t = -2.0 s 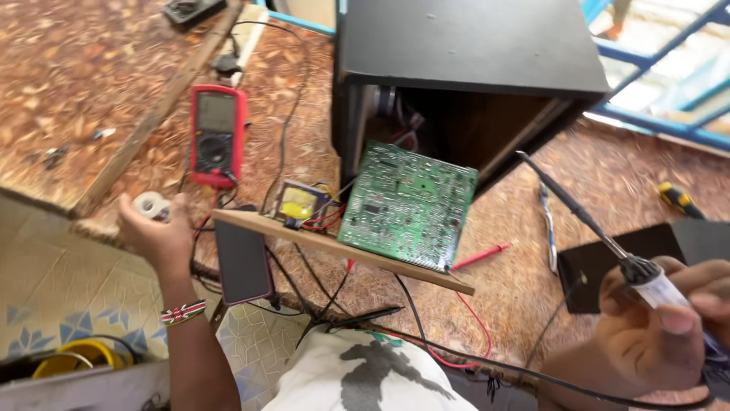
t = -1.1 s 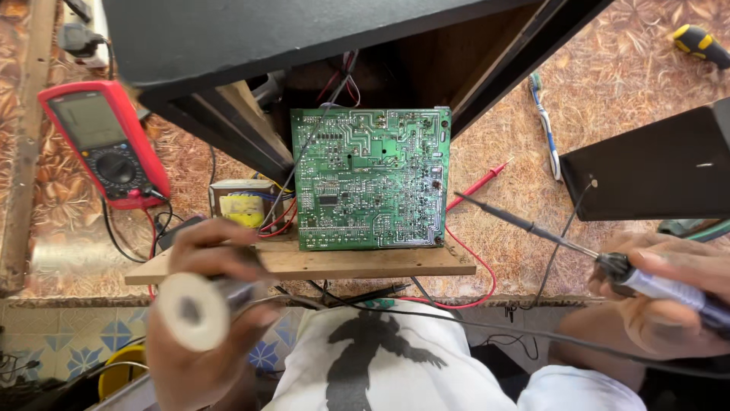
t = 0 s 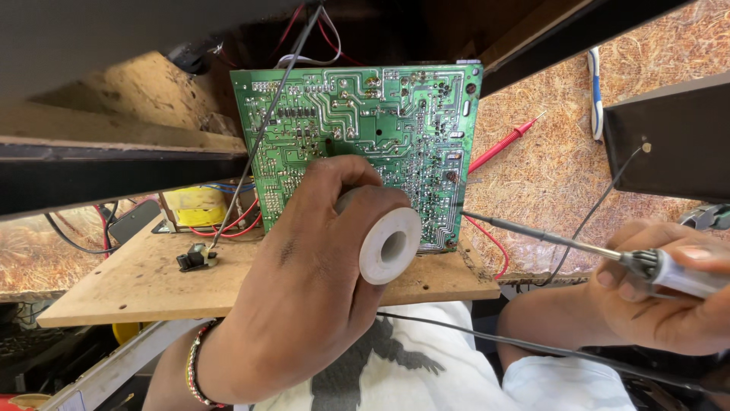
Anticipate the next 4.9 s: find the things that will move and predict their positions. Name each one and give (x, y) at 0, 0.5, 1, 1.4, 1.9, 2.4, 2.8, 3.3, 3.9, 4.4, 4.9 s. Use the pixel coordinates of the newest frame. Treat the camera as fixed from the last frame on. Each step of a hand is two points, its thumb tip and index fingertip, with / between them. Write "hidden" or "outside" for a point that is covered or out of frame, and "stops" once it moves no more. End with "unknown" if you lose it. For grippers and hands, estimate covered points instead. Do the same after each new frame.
soldering iron: (641, 264) (646, 258) (632, 250) (629, 261) (619, 279) (620, 281) (621, 282) stops
white spool of solder wire: (380, 233) (378, 223) (377, 219) (374, 220) stops
left hand: (371, 254)/(403, 205) (366, 246)/(403, 204) (365, 242)/(402, 200) (362, 240)/(396, 205) (364, 243)/(398, 203) (363, 247)/(398, 200) (366, 245)/(399, 204) (362, 246)/(394, 206) (362, 243)/(399, 199) stops
right hand: (729, 294)/(674, 254) (727, 280)/(679, 246) (635, 265)/(621, 273) (626, 275)/(665, 248) (719, 338)/(663, 270) (711, 333)/(664, 274) (720, 354)/(667, 278) (720, 363)/(665, 282) (714, 365)/(669, 283) (719, 364)/(666, 281) (700, 358)/(669, 281)

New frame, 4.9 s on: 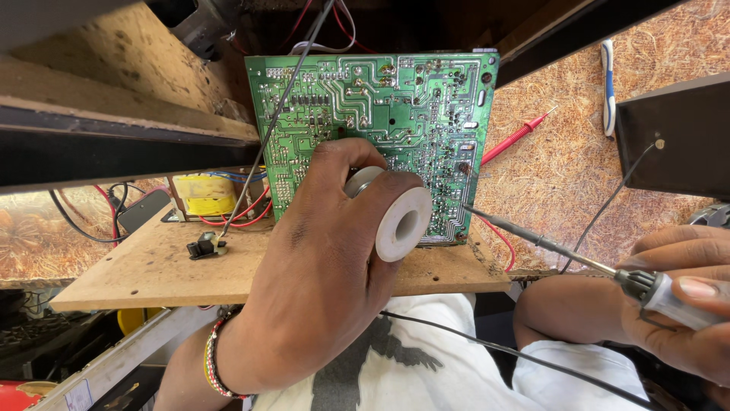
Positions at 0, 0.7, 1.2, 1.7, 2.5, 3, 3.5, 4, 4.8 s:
soldering iron: (636, 283) (639, 281) (640, 277) (660, 281) (690, 280) (636, 274) stops
white spool of solder wire: (390, 212) (390, 213) (390, 214) (387, 215) (372, 292) (357, 282) (356, 276) stops
left hand: (385, 230)/(418, 191) (389, 228)/(417, 192) (386, 228)/(418, 190) (383, 238)/(416, 193) (380, 283)/(409, 260) (368, 271)/(383, 246) (368, 270)/(380, 240) stops
right hand: (720, 355)/(688, 277) outside/(688, 279) outside/(691, 274) outside/(688, 276) outside outside/(688, 275) outside/(675, 264) outside/(680, 265) outside/(680, 266)

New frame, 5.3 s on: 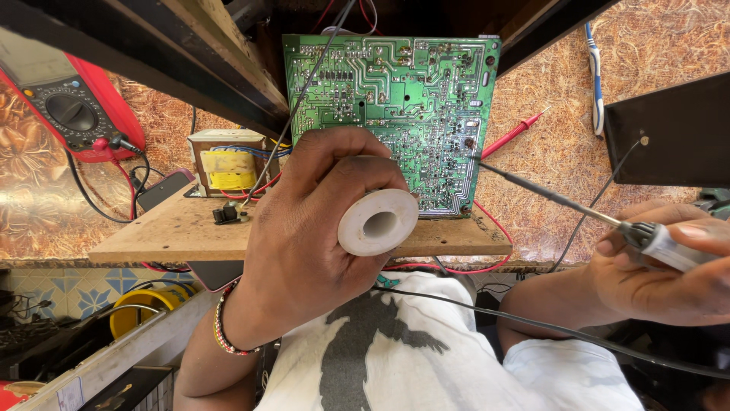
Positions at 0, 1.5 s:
soldering iron: (639, 234) outside
left hand: (381, 216)/(396, 187) outside
right hand: outside/(675, 225) outside

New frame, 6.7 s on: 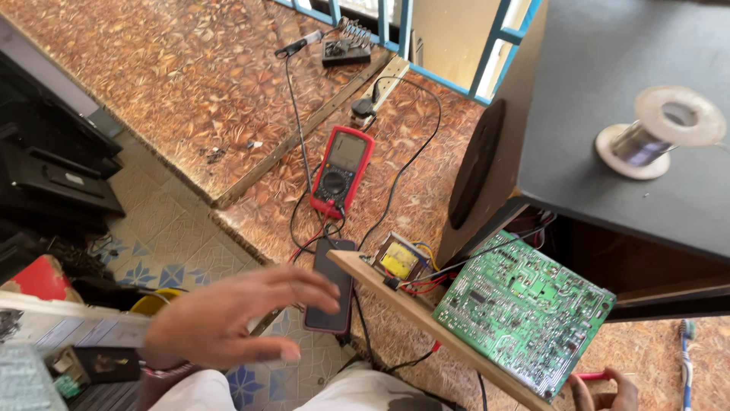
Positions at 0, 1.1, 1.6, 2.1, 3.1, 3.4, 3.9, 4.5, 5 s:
black multimeter probe: hidden (460, 387) (460, 387) (444, 393) outside (538, 364) (544, 362) (543, 355) (547, 357)
left hand: (298, 348)/(338, 305) (436, 390)/(447, 383) outside outside/(442, 382) outside (577, 373)/(593, 364) (580, 355)/(582, 363) (566, 355)/(574, 361) (574, 358)/(587, 351)

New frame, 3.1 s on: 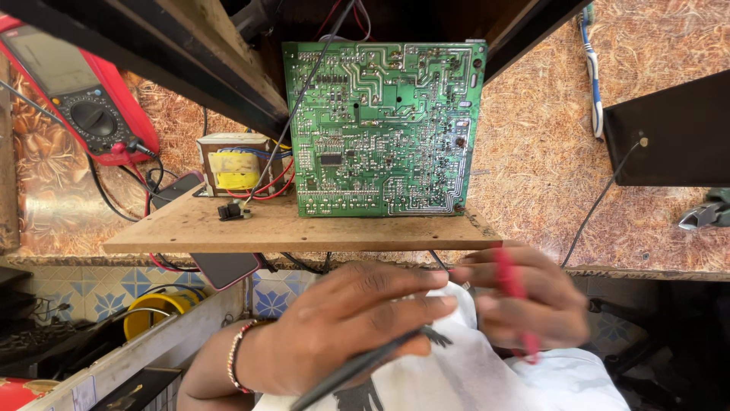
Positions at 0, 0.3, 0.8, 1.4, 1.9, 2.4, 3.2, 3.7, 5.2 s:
red multimeter probe: (516, 299) (576, 267) (544, 236) (542, 237) (540, 235) (542, 241) (544, 234) (547, 238) (543, 244)
black multimeter probe: (367, 358) (407, 222) (420, 206) (421, 192) stops
left hand: (419, 341)/(446, 295) (453, 206)/(471, 176) (454, 172)/(464, 174) (443, 176)/(456, 174) (453, 173)/(466, 152) stops
right hand: (496, 326)/(482, 307) (565, 278)/(588, 227) (532, 236)/(528, 201) (526, 231)/(523, 200) (524, 232)/(522, 199) (526, 228)/(506, 204) (516, 218)/(507, 191) (523, 222)/(510, 200) (512, 222)/(501, 204)

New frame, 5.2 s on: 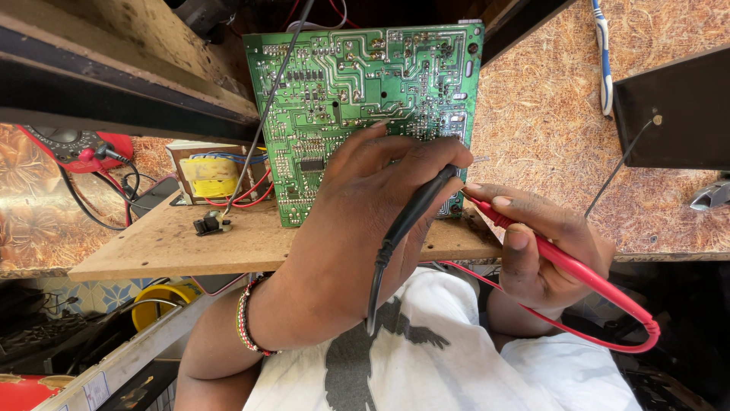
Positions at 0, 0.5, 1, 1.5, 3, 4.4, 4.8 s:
red multimeter probe: (552, 253) (552, 253) (553, 250) (553, 248) (550, 246) (578, 292) (591, 239)
black multimeter probe: (417, 207) (417, 207) (416, 206) (417, 206) (431, 217) (347, 194) (391, 253)
left hand: (447, 185)/(462, 162) (447, 184)/(462, 160) (447, 185)/(462, 160) (447, 184)/(463, 163) (468, 191)/(484, 169) (351, 215)/(355, 178) (441, 234)/(456, 201)
right hand: (517, 230)/(505, 206) (519, 228)/(506, 207) (520, 229)/(512, 200) (519, 223)/(509, 198) (538, 240)/(527, 197) (562, 269)/(539, 208) (550, 214)/(534, 180)

